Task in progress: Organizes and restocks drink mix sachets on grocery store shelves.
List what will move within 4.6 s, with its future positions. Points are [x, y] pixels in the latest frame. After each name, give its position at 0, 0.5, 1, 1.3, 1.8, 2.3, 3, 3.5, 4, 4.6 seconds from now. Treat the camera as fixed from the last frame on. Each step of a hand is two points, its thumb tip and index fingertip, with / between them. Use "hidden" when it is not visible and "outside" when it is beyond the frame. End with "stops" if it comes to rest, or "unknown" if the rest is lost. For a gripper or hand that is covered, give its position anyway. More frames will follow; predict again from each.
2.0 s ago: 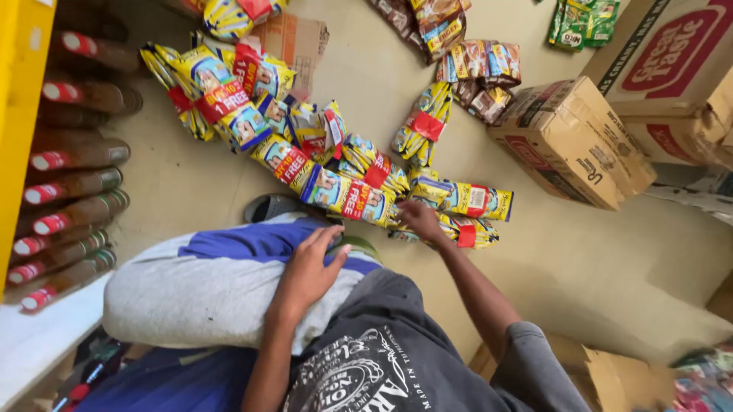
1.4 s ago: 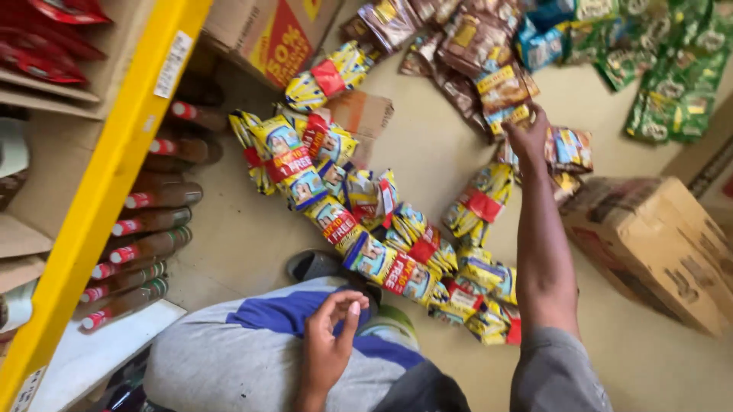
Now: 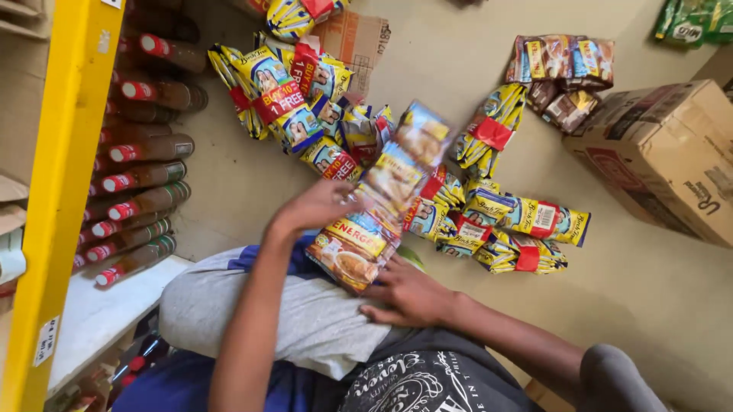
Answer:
brown Energen chocolate sachet strip: [381, 204] [362, 213] [236, 230] outside outside outside outside outside outside outside
left hand: [364, 207]/[363, 196] [325, 245]/[338, 198] [278, 196]/[280, 160] [148, 232]/[155, 195] outside outside outside outside outside outside
right hand: [366, 313]/[355, 291] [429, 172]/[427, 168] [368, 175]/[365, 156] [219, 295]/[218, 257] [63, 326]/[75, 308] outside unknown

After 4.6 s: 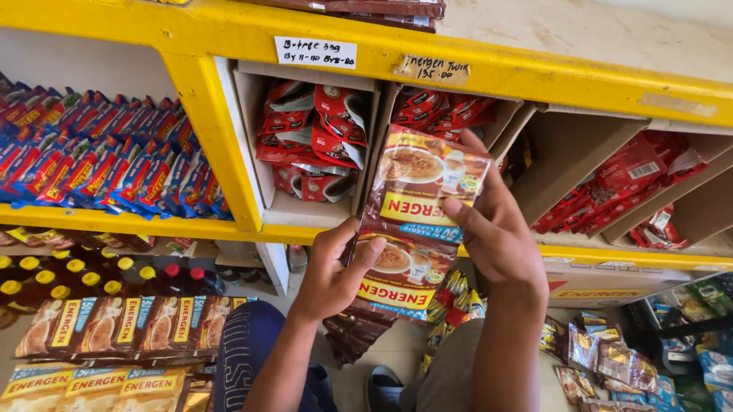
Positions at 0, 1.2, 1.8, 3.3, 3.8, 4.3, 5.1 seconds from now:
brown Energen chocolate sachet strip: [415, 229] [508, 233] [396, 278] [429, 239] [408, 231] [411, 224] [440, 240]
left hand: [382, 242]/[388, 229] [391, 325]/[393, 318] [346, 237]/[377, 236] [406, 306]/[409, 232] [398, 253]/[371, 208] [410, 259]/[373, 196] [428, 267]/[418, 244]
right hand: [449, 201]/[462, 139] [556, 210]/[589, 175] [434, 285]/[409, 246] [472, 229]/[441, 163] [415, 234]/[421, 201] [452, 212]/[449, 183] [487, 216]/[498, 208]

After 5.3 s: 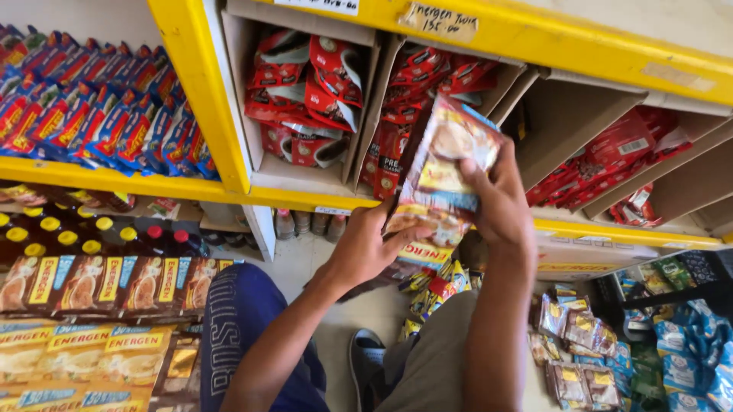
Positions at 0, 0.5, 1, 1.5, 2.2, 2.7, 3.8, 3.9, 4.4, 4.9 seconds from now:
brown Energen chocolate sachet strip: [441, 189] [534, 204] [530, 270] [488, 279] [390, 224] [366, 203] [376, 195] [375, 196] [358, 215] [365, 245]
left hand: [428, 232]/[423, 207] [381, 234]/[363, 215] [395, 286]/[404, 280] [402, 217]/[388, 196] [331, 216]/[303, 208] [289, 210]/[253, 151] [350, 187]/[354, 170] [371, 213]/[360, 157] [356, 227]/[356, 172] [366, 262]/[380, 204]
right hand: [464, 159]/[478, 133] [584, 194]/[670, 163] [669, 265]/[666, 253] [669, 252]/[677, 227] [415, 214]/[410, 177] [377, 205]/[382, 160] [387, 175]/[395, 141] [383, 174]/[393, 141] [410, 176]/[467, 108] [389, 236]/[391, 203]

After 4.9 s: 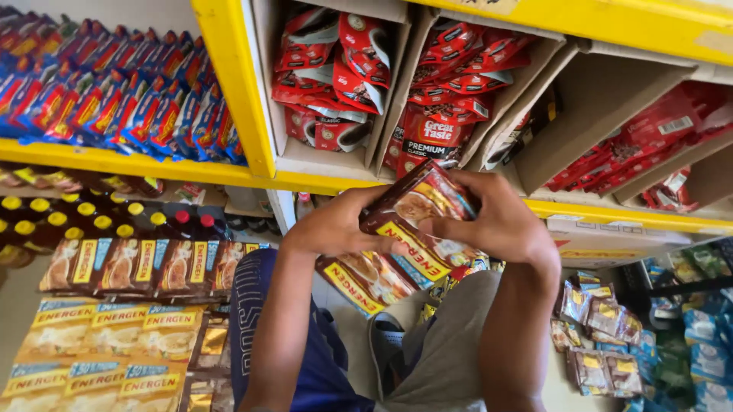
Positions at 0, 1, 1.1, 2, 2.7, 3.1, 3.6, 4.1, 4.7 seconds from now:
brown Energen chocolate sachet strip: [399, 238] [393, 151] [379, 152] [351, 176] [338, 185] [324, 185] outside hidden hidden
left hand: [400, 255]/[413, 197] [338, 155]/[351, 135] [321, 151]/[334, 127] [306, 159]/[303, 136] [278, 144]/[297, 121] [254, 156]/[277, 124] outside unknown
right hand: [424, 229]/[424, 197] [460, 154]/[475, 118] [437, 174]/[456, 128] [375, 234]/[398, 150] [377, 224]/[396, 122] [377, 263]/[382, 177] unknown

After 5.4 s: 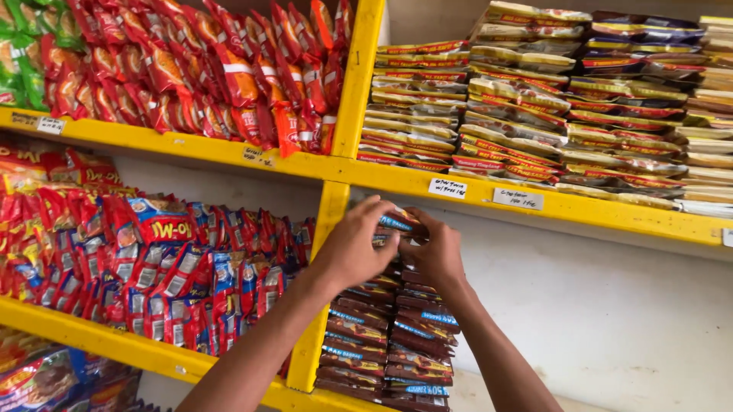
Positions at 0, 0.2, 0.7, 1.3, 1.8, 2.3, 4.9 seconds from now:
left hand: [390, 232]/[388, 204] [375, 249]/[381, 219] [366, 243]/[373, 225] [360, 243]/[378, 222] [416, 362]/[420, 326] outside unknown
right hand: [400, 242]/[406, 210] [393, 255]/[396, 221] [387, 243]/[393, 217] [406, 227]/[405, 227] [527, 344]/[533, 310] unknown

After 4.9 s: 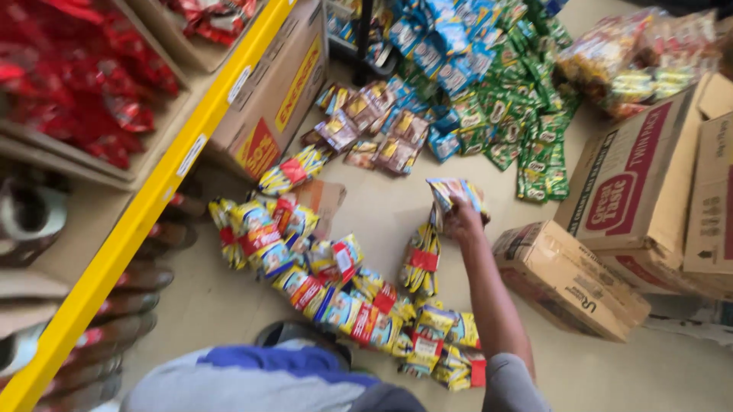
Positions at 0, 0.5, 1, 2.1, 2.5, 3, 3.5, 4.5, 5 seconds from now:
brown Energen chocolate sachet strip: [458, 198] [310, 244] [273, 275] hidden hidden hidden hidden hidden hidden
right hand: [453, 195]/[455, 202] [326, 289]/[328, 280] [283, 255]/[281, 266] unknown

